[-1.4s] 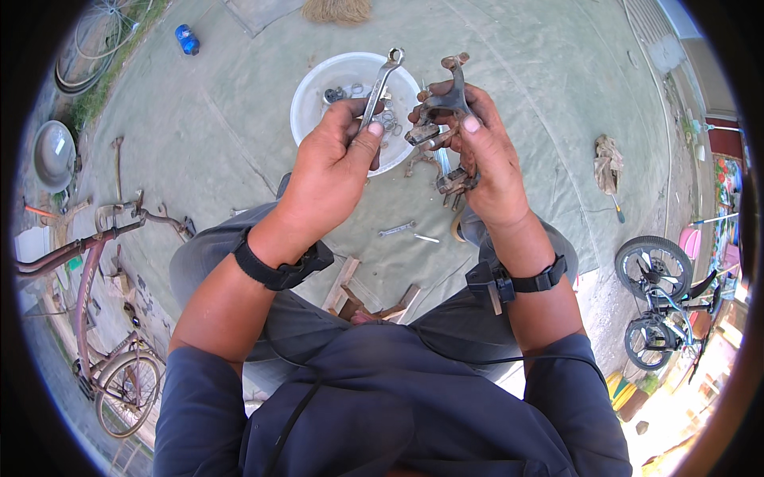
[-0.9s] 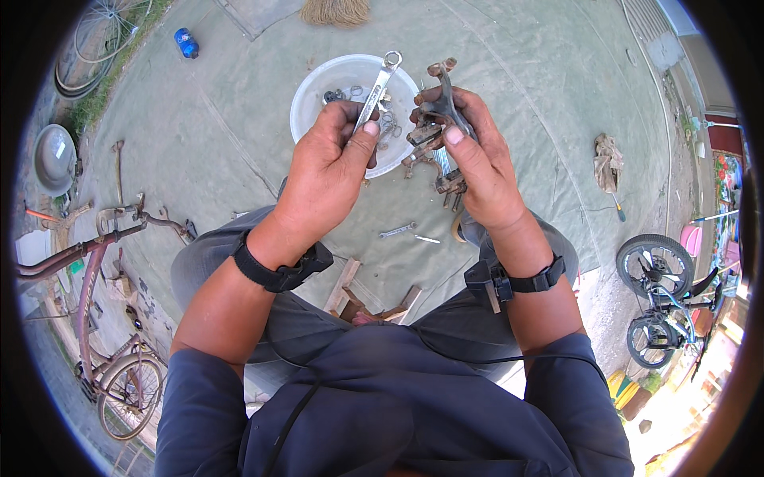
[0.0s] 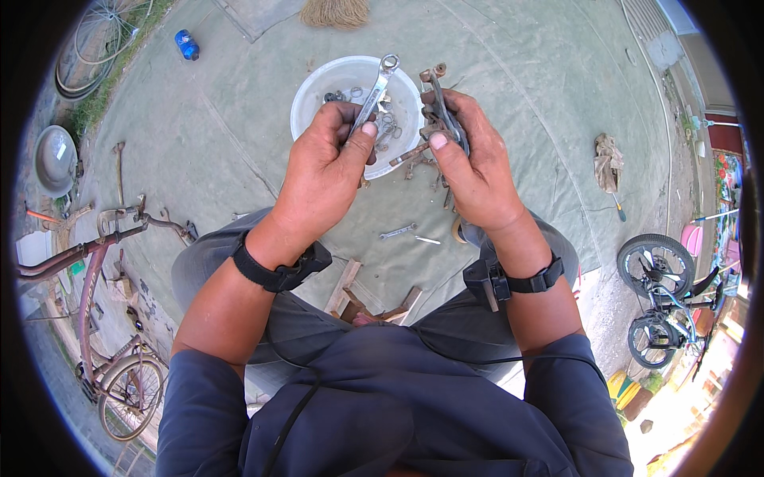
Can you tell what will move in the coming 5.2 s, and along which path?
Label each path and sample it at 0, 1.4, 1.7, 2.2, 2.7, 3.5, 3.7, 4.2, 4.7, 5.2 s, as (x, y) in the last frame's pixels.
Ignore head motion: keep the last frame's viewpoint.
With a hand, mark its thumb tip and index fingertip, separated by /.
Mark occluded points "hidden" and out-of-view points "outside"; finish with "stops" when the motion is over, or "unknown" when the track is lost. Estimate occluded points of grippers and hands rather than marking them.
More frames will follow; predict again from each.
dark grey bicycle brake caliper: (442, 116) (499, 105) (462, 106) (447, 106) (441, 107) (436, 109) (438, 109) (439, 111) (440, 112) (439, 119)
right hand: (434, 137)/(437, 100) (529, 82)/(468, 76) (494, 89)/(436, 90) (479, 94)/(425, 96) (476, 96)/(433, 100) (469, 101)/(426, 98) (469, 102)/(427, 99) (467, 101)/(427, 101) (470, 105)/(427, 100) (457, 114)/(432, 89)

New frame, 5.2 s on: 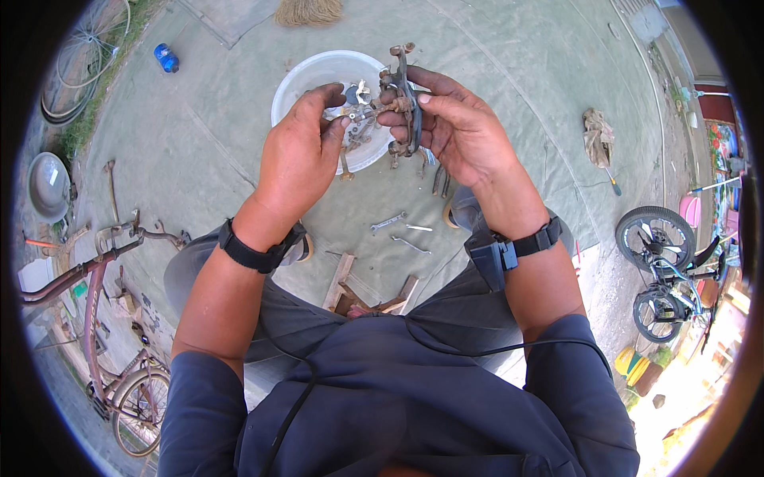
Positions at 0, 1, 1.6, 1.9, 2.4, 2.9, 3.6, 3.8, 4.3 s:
dark grey bicycle brake caliper: (405, 101) (591, 114) (544, 228) hidden hidden hidden (440, 229) hidden hidden
rusty bicycle brake caliper with long bolt: (410, 153) (410, 153) (410, 153) (410, 153) (410, 153) (410, 153) (411, 145) (420, 125) (397, 93)
left hand: (343, 121)/(337, 89) (355, 110)/(350, 79) (342, 104)/(332, 78) (249, 67)/(236, 51) (105, 170)/(106, 145) (225, 113)/(227, 99) (256, 108)/(255, 99) (281, 107)/(280, 97) (346, 108)/(363, 97)
right hand: (424, 95)/(400, 74) (635, 102)/(632, 74) (548, 226)/(540, 227) (526, 251)/(519, 250) (611, 127)/(602, 118) (430, 116)/(438, 129) (423, 150)/(418, 159) (434, 133)/(427, 143) (443, 120)/(431, 137)

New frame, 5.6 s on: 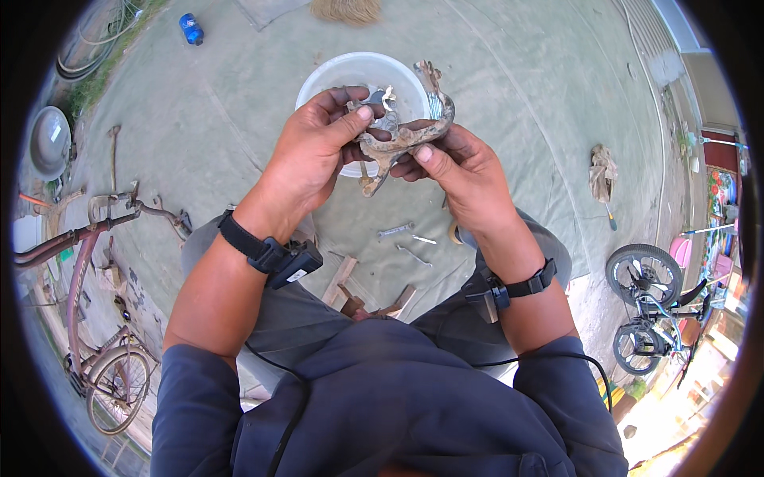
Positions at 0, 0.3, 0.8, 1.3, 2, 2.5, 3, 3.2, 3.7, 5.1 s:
rusty bicycle brake caliper with long bolt: (400, 142) (401, 142) (399, 141) (411, 124) (412, 117) (413, 110) (419, 109) (420, 107) (422, 98) (433, 95)
right hand: (421, 149)/(403, 133) (419, 148)/(403, 135) (427, 141)/(406, 132) (449, 119)/(422, 121) (454, 114)/(425, 123) (459, 109)/(427, 118) (458, 107)/(424, 115) (459, 106)/(423, 117) (457, 107)/(431, 125) (464, 98)/(438, 97)

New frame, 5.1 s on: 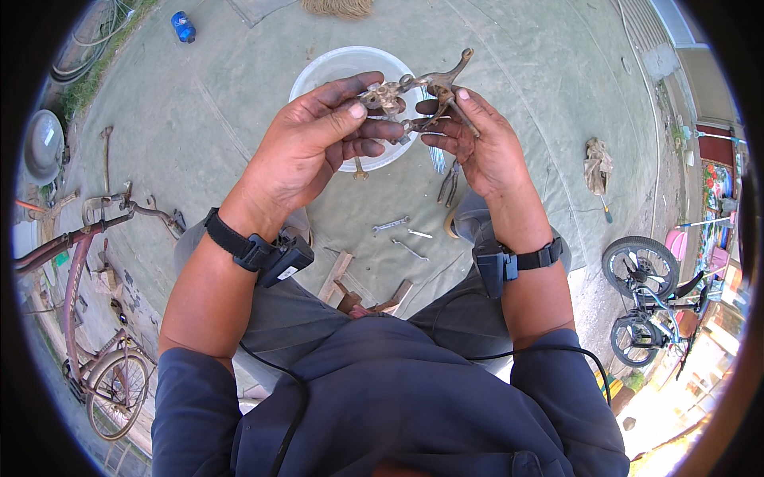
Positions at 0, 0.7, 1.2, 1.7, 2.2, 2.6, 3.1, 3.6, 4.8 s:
rusty bicycle brake caliper with long bolt: (430, 86) (431, 86) (429, 86) (431, 109) (429, 111) (434, 117) (442, 119) (447, 117) (430, 89)
left hand: (361, 99)/(380, 81) (363, 103)/(380, 82) (363, 98)/(381, 93) (390, 125)/(396, 121) (396, 138)/(406, 136) (402, 152)/(410, 137) (371, 109)/(421, 127) (384, 115)/(416, 115) (370, 93)/(399, 94)
right hand: (461, 89)/(434, 89) (461, 89)/(434, 91) (461, 91)/(432, 96) (457, 97)/(419, 101) (458, 93)/(424, 103) (465, 91)/(432, 106) (479, 89)/(447, 107) (486, 86)/(449, 97) (466, 104)/(428, 79)

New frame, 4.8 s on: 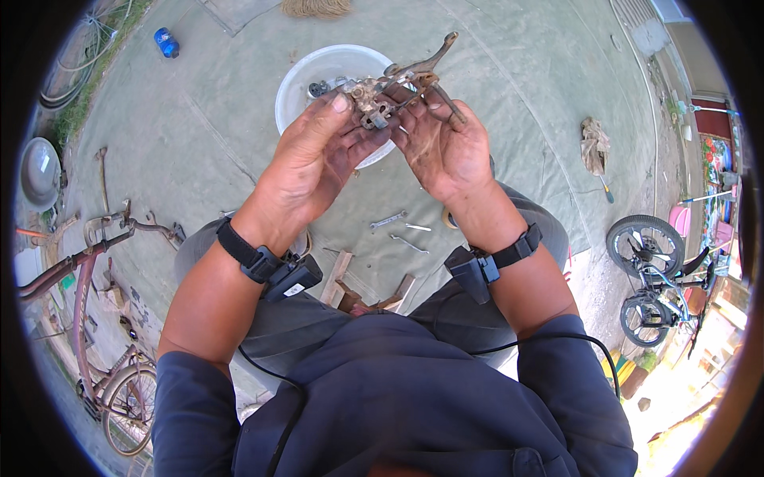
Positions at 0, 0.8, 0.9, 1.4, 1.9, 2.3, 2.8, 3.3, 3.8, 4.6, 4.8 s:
rusty bicycle brake caliper with long bolt: (406, 81) (430, 128) (437, 139) (491, 140) (485, 143) (475, 129) (458, 115) (452, 100) (451, 104) (430, 124) (440, 115)
small rusty bolt: hidden hidden hidden hidden hidden hidden hidden hidden (344, 102) (359, 110) (328, 70)
left hand: (342, 91)/(375, 89) (429, 199)/(398, 129) (420, 212)/(400, 143) (291, 99)/(289, 92) (315, 116)/(316, 115) (317, 131)/(321, 129) (324, 128)/(328, 125) (328, 130)/(328, 125) (341, 103)/(342, 100) (351, 111)/(351, 99) (319, 70)/(322, 74)
right hand: (445, 92)/(404, 71) (461, 83)/(404, 94) (450, 81)/(416, 101) (502, 86)/(485, 104) (497, 105)/(486, 121) (473, 118)/(476, 118) (458, 115)/(462, 113) (452, 102)/(459, 99) (449, 110)/(455, 108) (428, 137)/(430, 120) (437, 128)/(441, 112)

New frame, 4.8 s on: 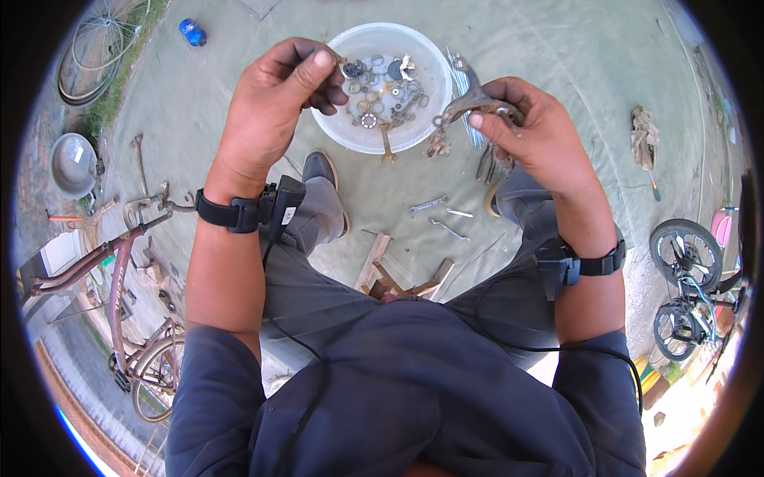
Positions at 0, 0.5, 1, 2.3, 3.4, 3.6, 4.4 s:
rusty bicycle brake caliper with long bolt: (474, 104) (469, 99) (505, 92) (515, 88) (491, 90) (478, 85) (447, 56)
small rusty bolt: (341, 60) (294, 55) (350, 73) hidden hidden hidden hidden
small rusty nut: hidden hidden hidden hidden (395, 60) (396, 76) (432, 86)
left hand: (330, 61)/(338, 64) (280, 53)/(294, 46) (348, 74)/(344, 75) (359, 127)/(357, 126) (390, 57)/(400, 55) (388, 78)/(397, 65) (425, 96)/(427, 70)
right hand: (470, 120)/(476, 100) (463, 112)/(473, 94) (501, 105)/(511, 90) (511, 85)/(531, 86) (489, 109)/(499, 88) (481, 112)/(486, 77) (444, 100)/(443, 74)

